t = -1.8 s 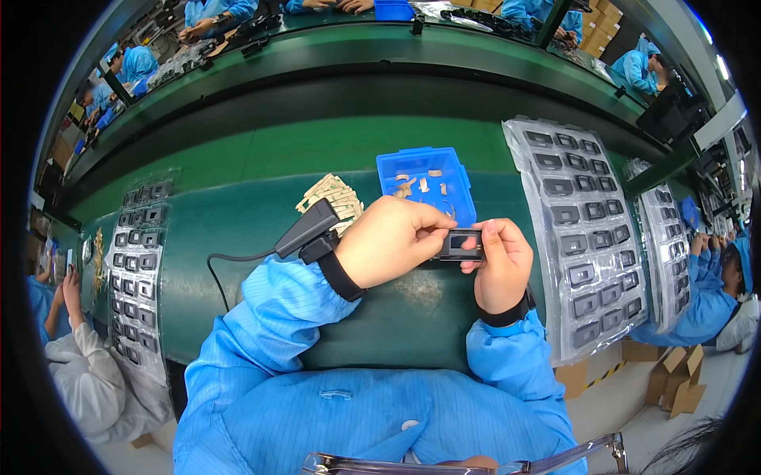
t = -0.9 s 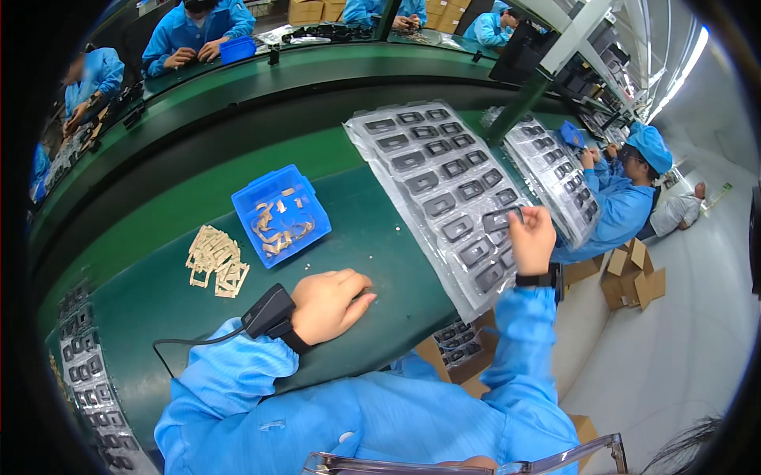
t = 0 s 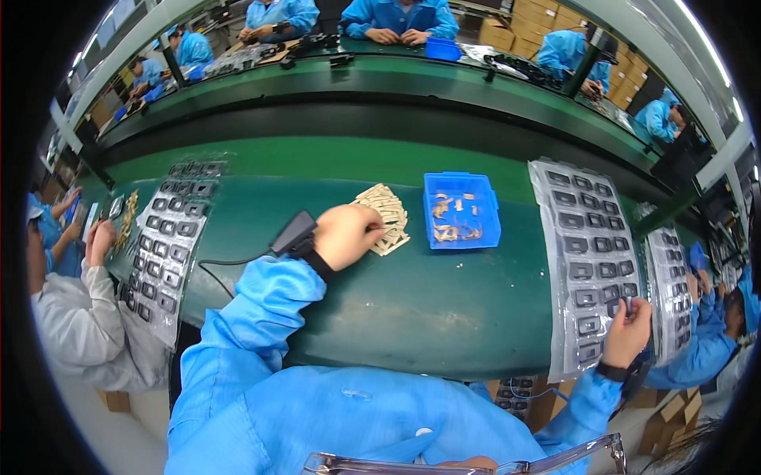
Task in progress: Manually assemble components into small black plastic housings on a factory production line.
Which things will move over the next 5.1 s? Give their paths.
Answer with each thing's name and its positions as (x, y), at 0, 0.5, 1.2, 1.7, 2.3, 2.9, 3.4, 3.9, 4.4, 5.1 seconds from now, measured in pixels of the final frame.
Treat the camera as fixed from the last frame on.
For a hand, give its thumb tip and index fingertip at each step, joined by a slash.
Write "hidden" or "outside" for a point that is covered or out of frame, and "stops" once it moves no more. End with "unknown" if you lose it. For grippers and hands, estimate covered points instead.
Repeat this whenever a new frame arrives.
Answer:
black plastic housing: (629, 304) (441, 300) stops
adhesive gasket with tan backing: hidden (392, 247) (489, 238) (485, 241) (488, 240) (488, 242) (491, 236) (489, 231) (464, 289) (448, 294)
left hand: (380, 232)/(376, 224) (383, 236)/(381, 232) (485, 242)/(480, 234) (471, 238)/(471, 233) (477, 232)/(482, 227) (476, 251)/(483, 236) (453, 206)/(453, 203) (469, 218)/(473, 217) (447, 276)/(452, 281) (430, 313)/(439, 287)
right hand: (619, 304)/(625, 305) (427, 306)/(445, 295) (494, 246)/(495, 233) (490, 250)/(494, 238) (503, 241)/(508, 228) (487, 251)/(485, 245) (501, 242)/(497, 238) (496, 241)/(497, 237) (466, 298)/(469, 274) (463, 314)/(469, 295)

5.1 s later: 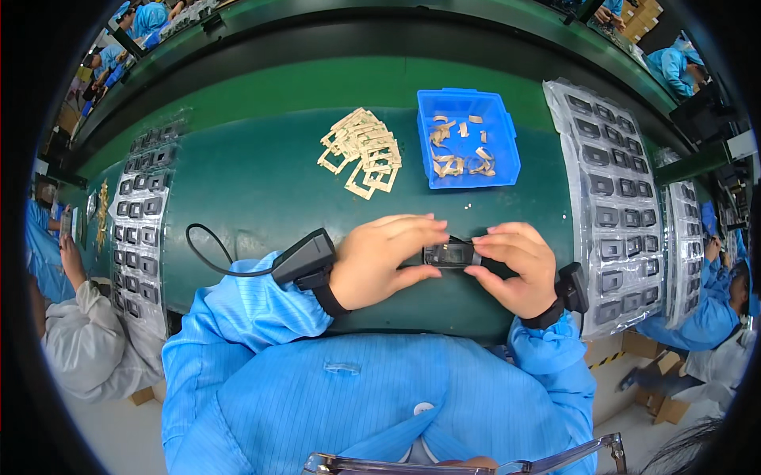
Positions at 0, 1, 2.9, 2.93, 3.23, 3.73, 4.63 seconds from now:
black plastic housing: (451, 255) (448, 257) (480, 227) (488, 217) (509, 181) (496, 172) (486, 189)
adhesive gasket with tan backing: (453, 246) (449, 255) (481, 227) (489, 217) (510, 179) (497, 172) (486, 189)
left hand: (432, 271)/(442, 239) (422, 274)/(435, 250) (467, 212)/(467, 200) (473, 195)/(469, 183) (493, 159)/(490, 160) (477, 158)/(476, 148) (494, 176)/(502, 161)
right hand: (472, 270)/(480, 248) (466, 276)/(471, 250) (478, 230)/(480, 206) (488, 216)/(492, 192) (521, 170)/(520, 159) (491, 204)/(506, 187) (509, 188)/(509, 181)

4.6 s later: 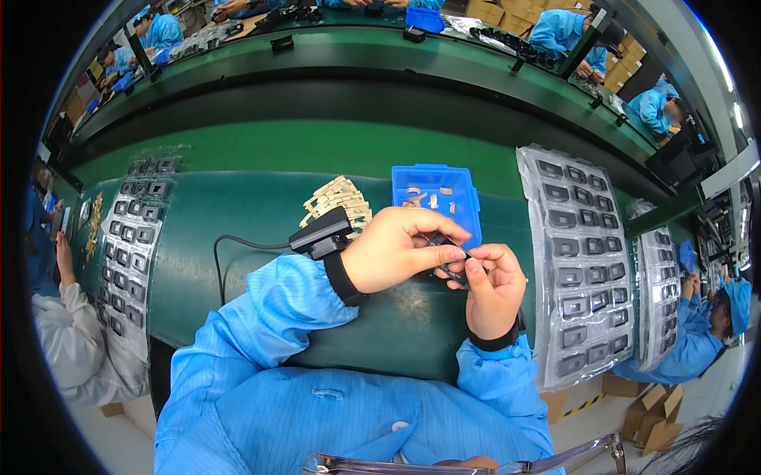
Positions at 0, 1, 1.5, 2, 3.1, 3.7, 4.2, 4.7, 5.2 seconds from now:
black plastic housing: (448, 259) (460, 264) (460, 260) (453, 245) (457, 254) (458, 266) (446, 296) (508, 363) (619, 297)
adhesive gasket with tan backing: (448, 259) (456, 255) (460, 252) (453, 243) (456, 254) (457, 263) hidden hidden hidden
left hand: (454, 248)/(464, 235) (448, 252)/(433, 251) (448, 246)/(448, 240) (441, 250)/(450, 237) (418, 214)/(423, 205) (441, 251)/(453, 239) (446, 274)/(423, 269) (454, 339)/(436, 346) (456, 356)/(447, 351)
right hand: (469, 258)/(470, 251) (459, 260)/(463, 233) (476, 251)/(472, 240) (448, 269)/(460, 232) (467, 254)/(471, 245) (477, 249)/(471, 250) (456, 263)/(442, 256) (519, 334)/(526, 323) (606, 302)/(611, 305)

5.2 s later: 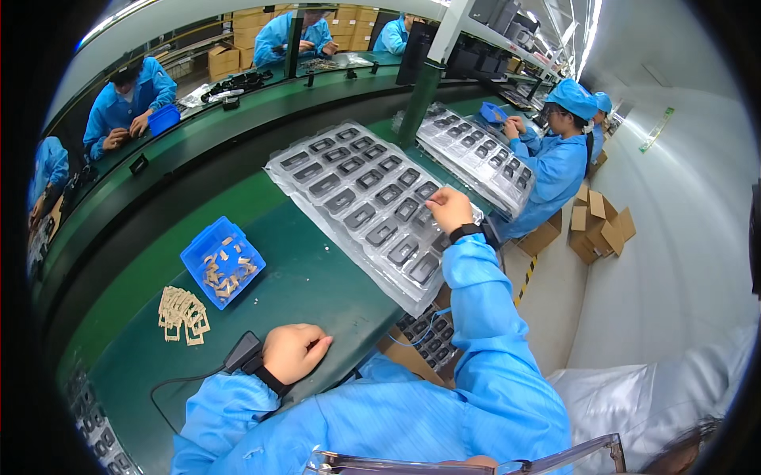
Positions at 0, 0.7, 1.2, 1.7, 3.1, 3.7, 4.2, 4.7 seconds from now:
black plastic housing: (444, 242) (449, 236) (290, 347) (270, 344) (275, 335) stops
adhesive gasket with tan backing: hidden hidden hidden (194, 311) (254, 273) (255, 270) (267, 256) (263, 255)
left hand: (329, 342)/(322, 344) (329, 344)/(322, 346) (163, 321)/(156, 322) (195, 310)/(187, 305) (246, 273)/(243, 258) (243, 265)/(239, 254) (239, 266)/(237, 255) (255, 291)/(252, 276)
right hand: (427, 204)/(434, 202) (441, 238)/(459, 227) (293, 353)/(291, 342) (276, 356)/(267, 344) (254, 264)/(249, 267) (262, 268)/(256, 270) (275, 243)/(268, 250) (274, 240)/(267, 250)

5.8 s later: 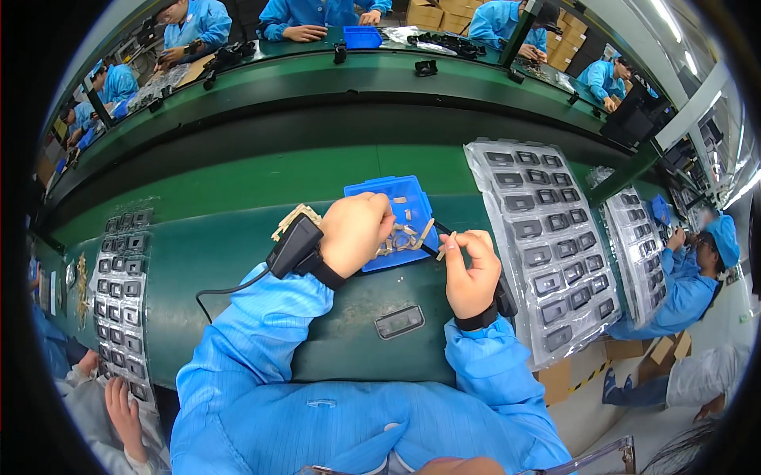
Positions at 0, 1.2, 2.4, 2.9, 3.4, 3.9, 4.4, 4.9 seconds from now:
black plastic housing: (398, 322) (398, 322) (401, 323) (402, 321) (401, 320) (396, 321) (400, 313) (424, 245)
adhesive gasket with tan backing: (434, 239) (420, 242) (398, 316) (402, 320) (402, 320) (397, 321) (401, 312) (424, 242)
left hand: (389, 219)/(387, 211) (408, 262)/(411, 243) (385, 347)/(389, 321) (386, 344)/(390, 324) (390, 351)/(396, 339) (379, 313)/(380, 295) (386, 304)/(392, 289) (412, 231)/(411, 230)
right hand: (448, 243)/(449, 245) (424, 259)/(429, 243) (420, 333)/(412, 309) (419, 331)/(411, 303) (417, 324)/(409, 297) (409, 321)/(415, 305) (410, 308)/(416, 308) (436, 232)/(434, 226)

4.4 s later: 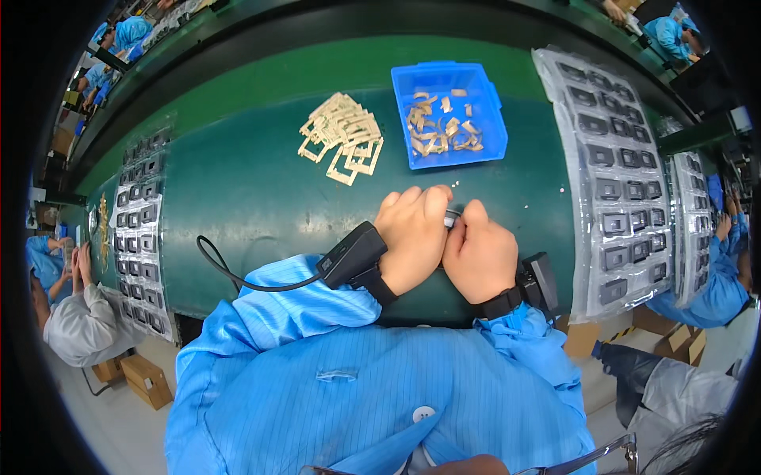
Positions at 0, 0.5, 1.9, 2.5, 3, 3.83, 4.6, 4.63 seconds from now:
black plastic housing: (449, 228) (491, 145) (481, 148) (487, 152) (484, 164) (474, 153) (476, 124) (477, 124)
adhesive gasket with tan backing: (449, 228) (490, 142) (482, 151) (488, 155) (485, 165) (474, 155) (480, 128) (481, 128)
left hand: (432, 217)/(443, 199) (477, 125)/(474, 125) (462, 116)/(473, 104) (481, 146)/(488, 135) (474, 148)/(484, 138) (471, 137)/(467, 126) (467, 151)/(476, 128) (467, 154)/(476, 131)
right hand: (460, 224)/(467, 224) (506, 132)/(503, 124) (507, 151)/(503, 143) (499, 157)/(500, 142) (511, 153)/(501, 146) (483, 157)/(486, 134) (476, 171)/(489, 130) (476, 171)/(489, 132)

